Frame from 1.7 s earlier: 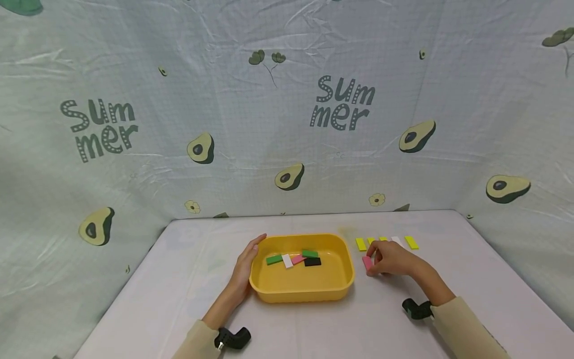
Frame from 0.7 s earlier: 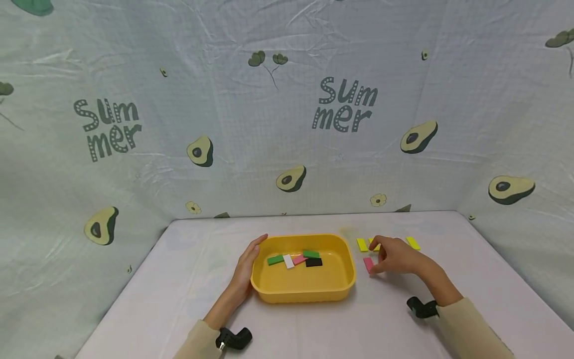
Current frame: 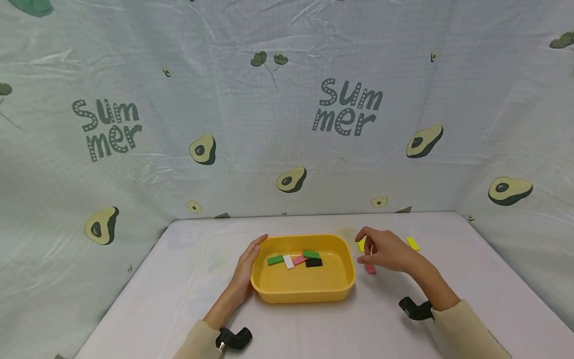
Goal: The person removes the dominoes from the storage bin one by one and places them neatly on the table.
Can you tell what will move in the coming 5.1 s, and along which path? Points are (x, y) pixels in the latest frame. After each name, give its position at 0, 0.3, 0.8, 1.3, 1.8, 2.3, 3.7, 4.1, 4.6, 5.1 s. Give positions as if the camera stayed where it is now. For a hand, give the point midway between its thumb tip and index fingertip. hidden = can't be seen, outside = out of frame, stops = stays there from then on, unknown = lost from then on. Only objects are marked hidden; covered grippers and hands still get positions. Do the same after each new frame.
black domino: (314, 262) (314, 262) (314, 262) (314, 262) (312, 268) (313, 271) (308, 273) (310, 270) (311, 268) (317, 257)
right hand: (353, 252) (345, 251) (321, 254) (305, 268) (306, 274) (305, 276) (303, 276) (305, 274) (307, 271) (313, 262)

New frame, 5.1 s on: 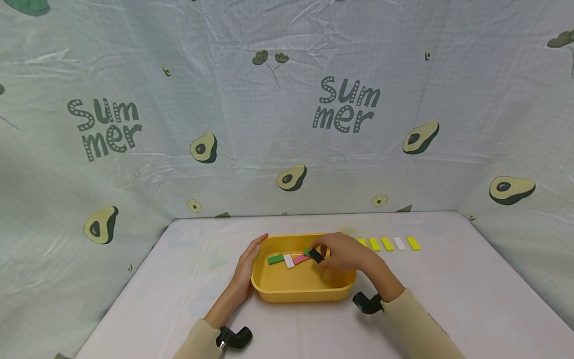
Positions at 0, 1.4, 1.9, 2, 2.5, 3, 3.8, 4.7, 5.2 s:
black domino: (316, 255) (364, 247) (382, 257) (383, 259) (384, 265) (382, 267) (382, 266) (382, 272) (382, 272)
right hand: (311, 260) (359, 251) (377, 260) (379, 262) (379, 268) (378, 268) (378, 267) (377, 258) (366, 254)

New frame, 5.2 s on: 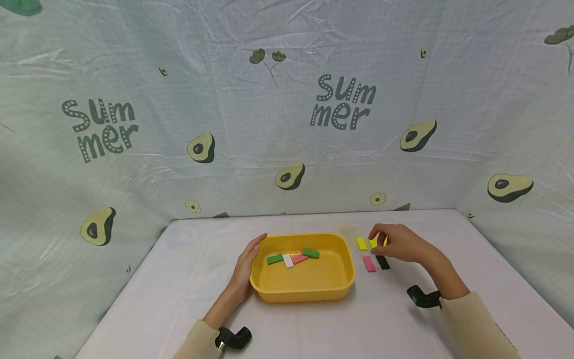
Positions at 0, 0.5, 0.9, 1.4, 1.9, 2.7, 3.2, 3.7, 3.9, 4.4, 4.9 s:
green domino: (310, 253) (310, 253) (310, 253) (310, 253) (311, 256) (305, 267) (304, 268) (306, 264) (308, 260) (312, 257) (326, 252)
right hand: (366, 248) (344, 247) (322, 249) (305, 254) (302, 259) (300, 271) (300, 271) (302, 266) (304, 264) (307, 261) (321, 255)

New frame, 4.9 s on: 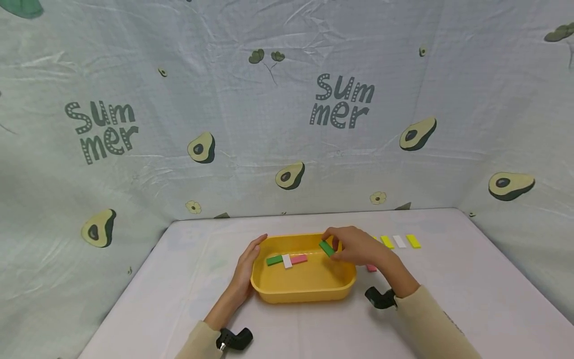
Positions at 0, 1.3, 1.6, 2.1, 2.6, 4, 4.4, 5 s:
green domino: (327, 248) (392, 245) (398, 253) (397, 261) stops
right hand: (323, 251) (387, 248) (394, 256) (393, 262) (392, 262) (369, 244) (343, 243) (305, 249)

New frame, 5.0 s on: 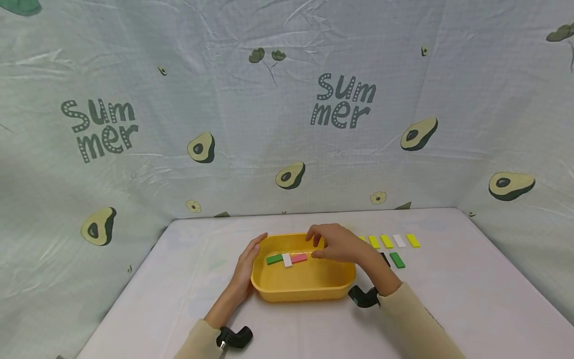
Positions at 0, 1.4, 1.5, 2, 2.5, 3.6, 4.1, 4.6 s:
pink domino: (299, 258) (300, 264) (300, 263) (301, 267) (302, 268) (305, 259) (312, 258) (330, 252)
right hand: (305, 249) (294, 267) (295, 267) (295, 271) (296, 272) (300, 262) (307, 261) (323, 255)

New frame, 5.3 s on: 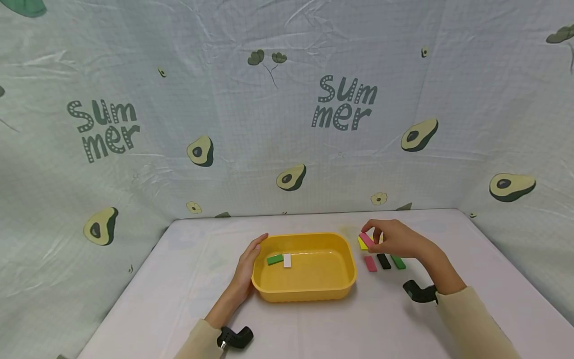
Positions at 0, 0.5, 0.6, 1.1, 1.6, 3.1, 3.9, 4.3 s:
pink domino: (367, 240) (386, 239) (389, 240) (403, 244) (410, 256) stops
right hand: (360, 244) (381, 243) (383, 244) (397, 247) (404, 257) (409, 255) (385, 240) (372, 238)

